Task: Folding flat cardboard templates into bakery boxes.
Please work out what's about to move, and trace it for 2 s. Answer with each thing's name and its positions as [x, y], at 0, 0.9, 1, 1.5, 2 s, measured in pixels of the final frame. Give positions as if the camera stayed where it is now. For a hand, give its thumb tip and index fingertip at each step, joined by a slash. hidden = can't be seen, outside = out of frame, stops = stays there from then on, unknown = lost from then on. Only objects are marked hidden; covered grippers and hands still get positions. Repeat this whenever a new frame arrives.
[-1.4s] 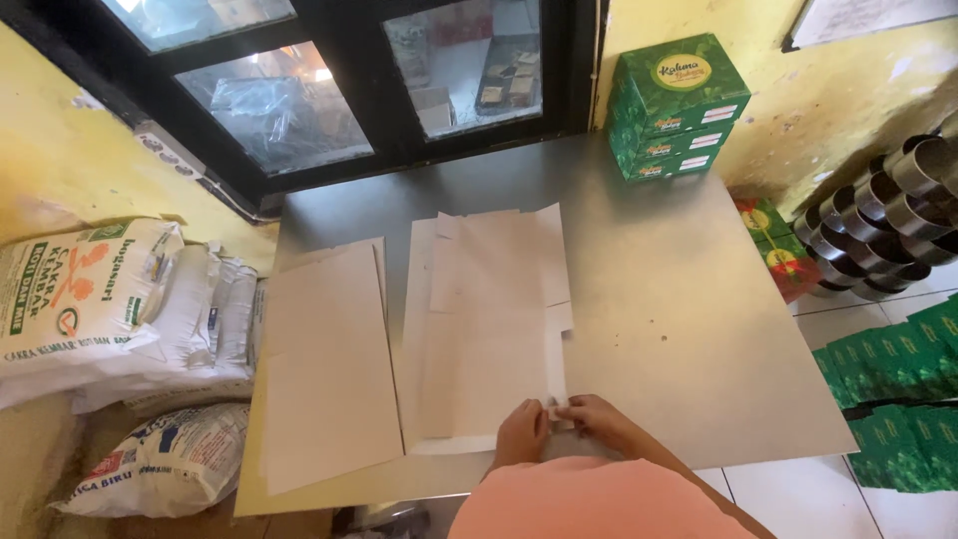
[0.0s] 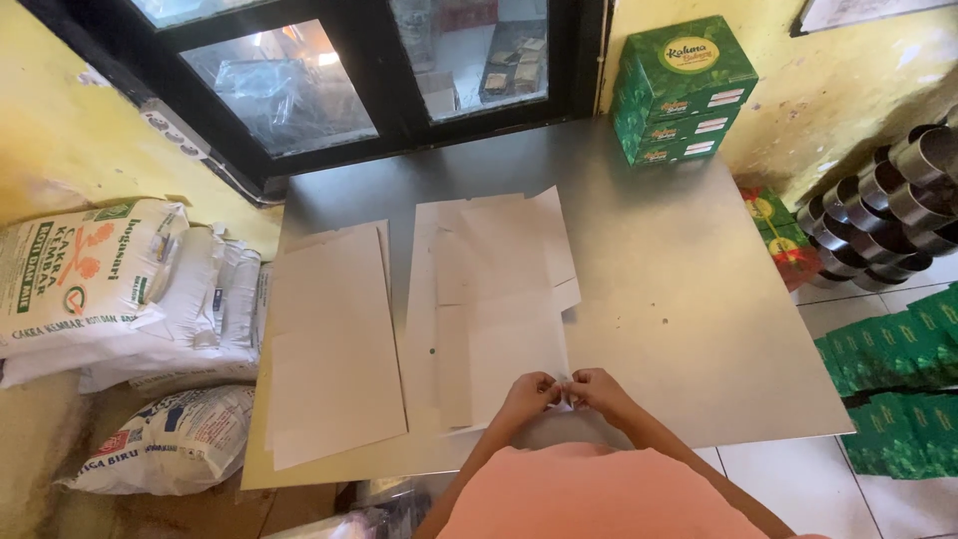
left hand: [559, 386]/[556, 389] [560, 383]/[560, 389] [563, 384]/[563, 389] [564, 383]/[572, 390] [543, 389]/[531, 382]
right hand: [564, 383]/[571, 393] [567, 377]/[572, 386] [569, 378]/[574, 386] [563, 381]/[574, 388] [580, 369]/[592, 368]

